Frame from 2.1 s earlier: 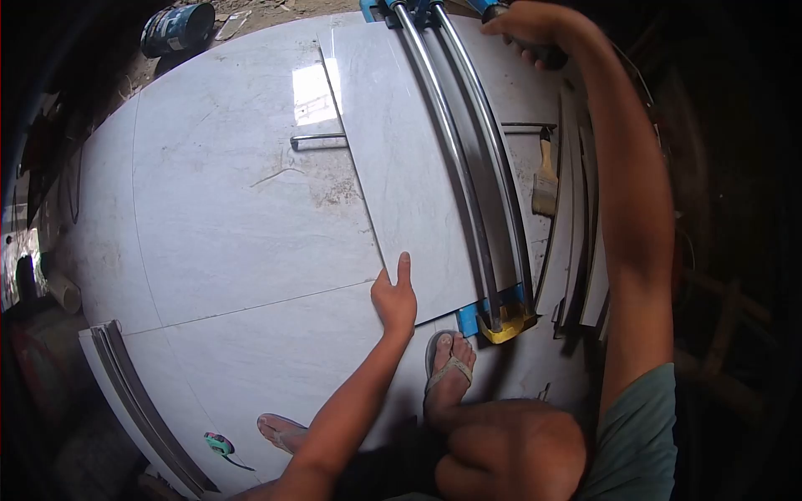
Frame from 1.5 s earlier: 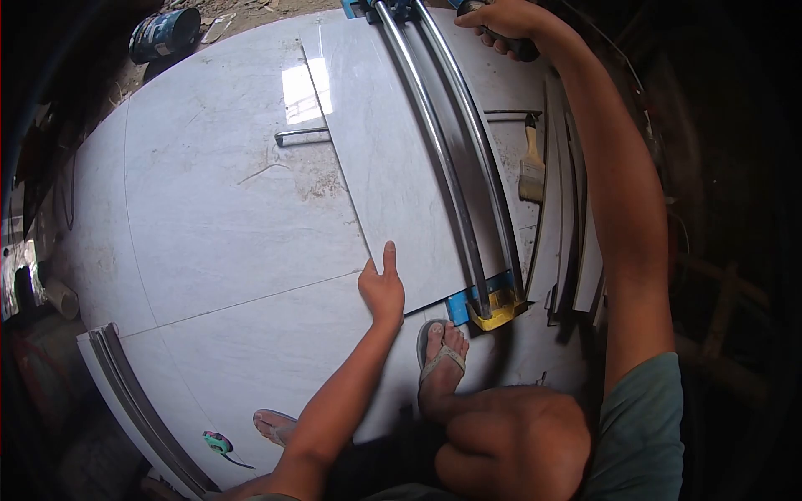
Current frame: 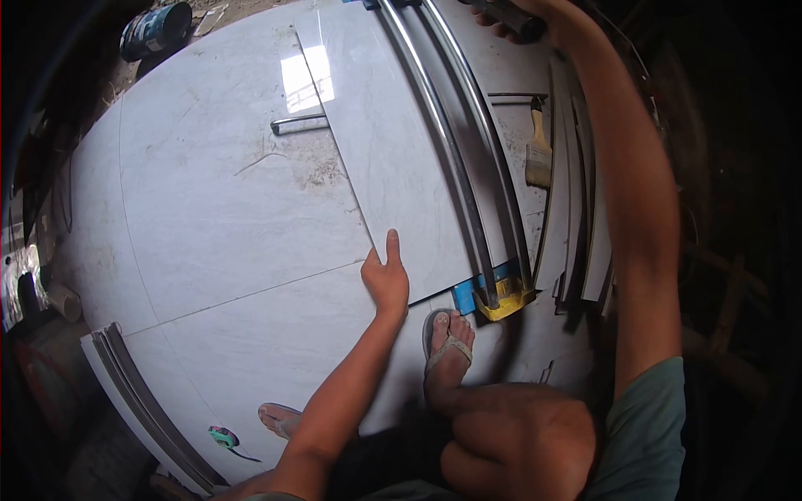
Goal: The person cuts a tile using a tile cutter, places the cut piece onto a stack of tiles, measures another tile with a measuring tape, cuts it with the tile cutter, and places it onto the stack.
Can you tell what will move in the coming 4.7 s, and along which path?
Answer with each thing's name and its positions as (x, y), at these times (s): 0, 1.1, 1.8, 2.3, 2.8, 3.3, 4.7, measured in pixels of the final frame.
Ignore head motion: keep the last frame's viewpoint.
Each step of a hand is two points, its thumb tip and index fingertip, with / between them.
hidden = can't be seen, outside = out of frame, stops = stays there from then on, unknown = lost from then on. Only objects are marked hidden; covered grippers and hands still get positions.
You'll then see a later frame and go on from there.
wide white marble-look tile: (380, 148) (389, 153) (363, 131) stops
plain white tile strip: (479, 135) (554, 129) hidden (128, 421) (172, 446) (103, 376) (118, 412)
blue tile cutter lever with black grip: (482, 4) outside stops
left hand: (391, 230)/(393, 264) (386, 235)/(394, 256) (446, 387)/(509, 372) (224, 402)/(178, 377) (239, 424)/(172, 379) (147, 427)/(109, 422) (147, 433)/(121, 440)
right hand: outside/(477, 9) (573, 134)/(570, 156) (666, 76)/(662, 103) (293, 329)/(324, 314) (221, 373)/(221, 339) (285, 421)/(273, 408) (337, 405)/(353, 380)

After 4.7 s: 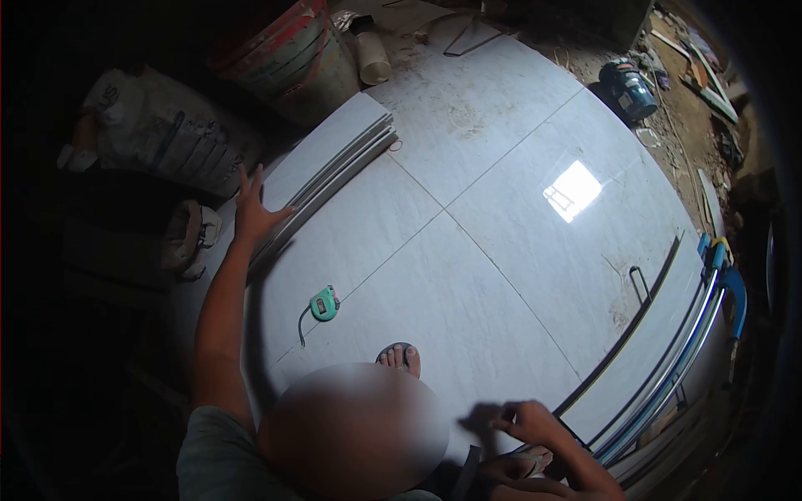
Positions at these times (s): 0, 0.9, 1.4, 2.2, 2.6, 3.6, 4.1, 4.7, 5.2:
wide white marble-look tile: (649, 344) (649, 344) (647, 355) (630, 330) (608, 321) (533, 321) (540, 300) (544, 274) (544, 274)
plain white tile strip: (307, 163) (290, 172) stops
green tape measure: (325, 303) (325, 303) (325, 303) (325, 303) (325, 303) (325, 303) (332, 307) (397, 285) (486, 251)
left hand: (292, 207)/(263, 167) (551, 380)/(561, 364) (615, 375)/(600, 385) (601, 334)/(579, 348) (566, 337)/(543, 358) (474, 387)/(455, 373) (348, 325)/(339, 279) (402, 302)/(401, 256) (475, 259)/(469, 193)
right hand: (491, 425)/(503, 422) (507, 457)/(502, 463) (510, 459)/(503, 465) (550, 452)/(548, 450) (584, 397)/(572, 391) (556, 375)/(556, 390) (559, 377)/(572, 389) (556, 354)/(573, 341) (486, 256)/(490, 245)

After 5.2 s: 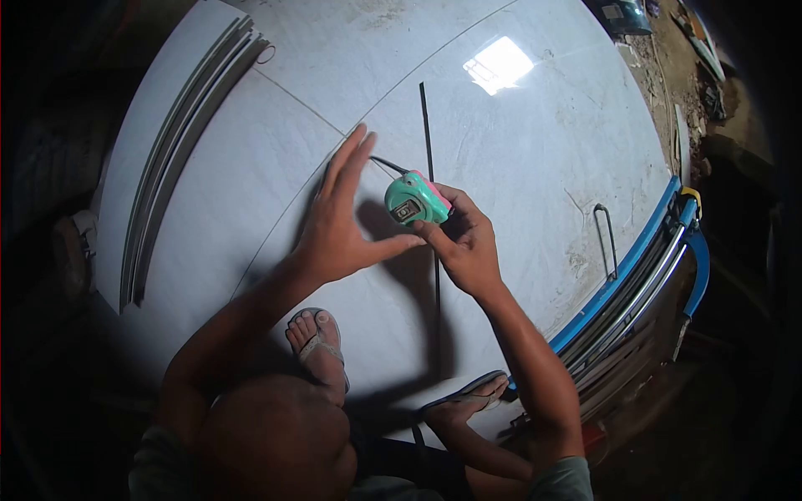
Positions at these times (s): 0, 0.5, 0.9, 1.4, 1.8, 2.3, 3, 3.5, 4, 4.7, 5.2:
green tape measure: (415, 202) (414, 173) (358, 106) (329, 112) (334, 106) (339, 105) (360, 109) (347, 107) (351, 106) (357, 102) (356, 100)
left hand: (402, 231)/(386, 138) (420, 184)/(442, 117) (371, 100)/(376, 89) (407, 90)/(404, 87) (405, 86)/(400, 89) (414, 83)/(407, 85) (408, 88)/(411, 89) (415, 81)/(412, 86) (417, 79)/(412, 84) (417, 87)/(412, 91) (419, 81)/(414, 85)
right hand: (418, 222)/(422, 196) (421, 162)/(434, 175) (498, 94)/(492, 101) (478, 87)/(489, 85) (484, 97)/(486, 82) (491, 92)/(488, 80) (492, 95)/(494, 92) (495, 92)/(495, 83) stops

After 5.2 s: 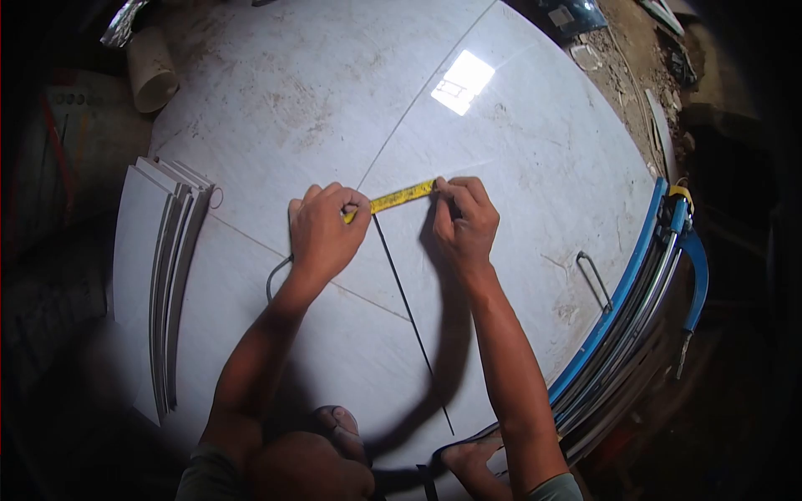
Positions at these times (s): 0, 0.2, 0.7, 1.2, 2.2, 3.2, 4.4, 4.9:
wide white marble-look tile: (464, 303) (464, 303) (464, 303) (464, 303) (483, 299) (466, 426) stops
green tape measure: (311, 240) (312, 243) (310, 242) (327, 265) (354, 398) (372, 398) stops
left hand: (364, 205)/(361, 209) (365, 209)/(361, 215) (364, 206)/(361, 210) (325, 204)/(326, 207) (383, 373)/(383, 370) (403, 375)/(399, 370) stops
right hand: (443, 194)/(440, 182) (445, 197)/(442, 187) (441, 186)/(437, 175) (446, 339)/(459, 299) (472, 378)/(480, 354) (462, 367)/(463, 364) stops

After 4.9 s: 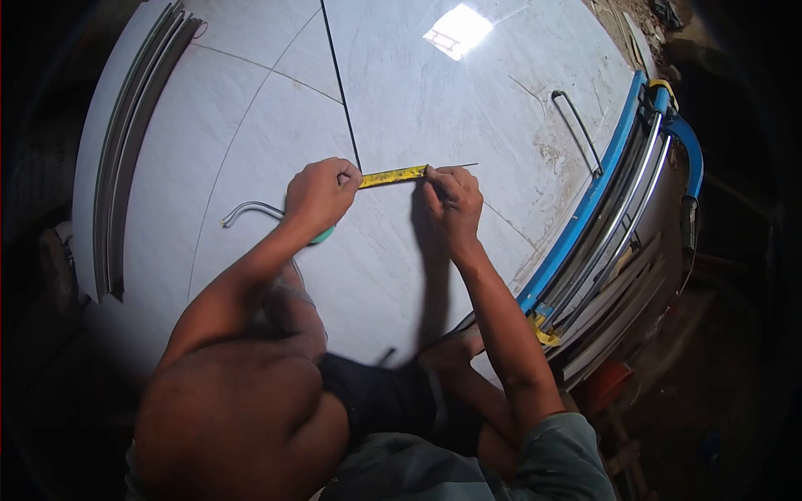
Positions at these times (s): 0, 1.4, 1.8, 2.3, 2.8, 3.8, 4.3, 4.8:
wide white marble-look tile: (411, 65) (411, 65) (411, 65) (411, 65) (411, 65) outside (400, 16) (407, 38)
green tape measure: (318, 230) (321, 231) (320, 231) (320, 230) (283, 218) (225, 201) stops
left hand: (354, 181)/(351, 183) (359, 180)/(354, 181) (353, 179)/(351, 181) (354, 179)/(349, 179) (327, 189)/(326, 188) (398, 176)/(361, 128) (384, 175)/(357, 135) (304, 116)/(297, 94)
right hand: (428, 188)/(430, 176) (427, 184)/(432, 174) (426, 183)/(430, 174) (428, 182)/(431, 174) (423, 201)/(430, 183) (440, 138)/(481, 111) (443, 138)/(480, 114) unknown

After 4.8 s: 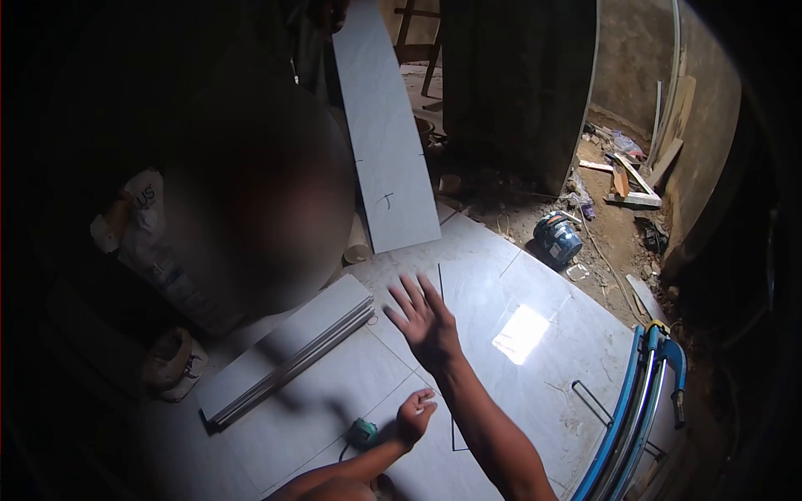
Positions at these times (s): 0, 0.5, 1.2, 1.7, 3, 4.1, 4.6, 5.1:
white tile strip with a cross mark: (383, 125) (434, 130) (569, 206) (573, 361) (573, 370) (596, 364) (607, 362) (610, 364)
blue tile cutter lever with black grip: (678, 366) (678, 366) (678, 366) (678, 366) (683, 364) (652, 450) stops
left hand: (435, 404)/(431, 391) (406, 356)/(405, 347) (519, 307)/(558, 246) (571, 354)/(620, 311) (587, 380)/(605, 350) (604, 371)/(619, 343) (610, 363)/(627, 338) (611, 364)/(630, 339)
right hand: (430, 286)/(413, 273) (453, 207)/(435, 209) (665, 320)/(656, 317) (650, 421)/(647, 422) (698, 386)/(698, 386) outside/(664, 497) (657, 495)/(657, 491) outside

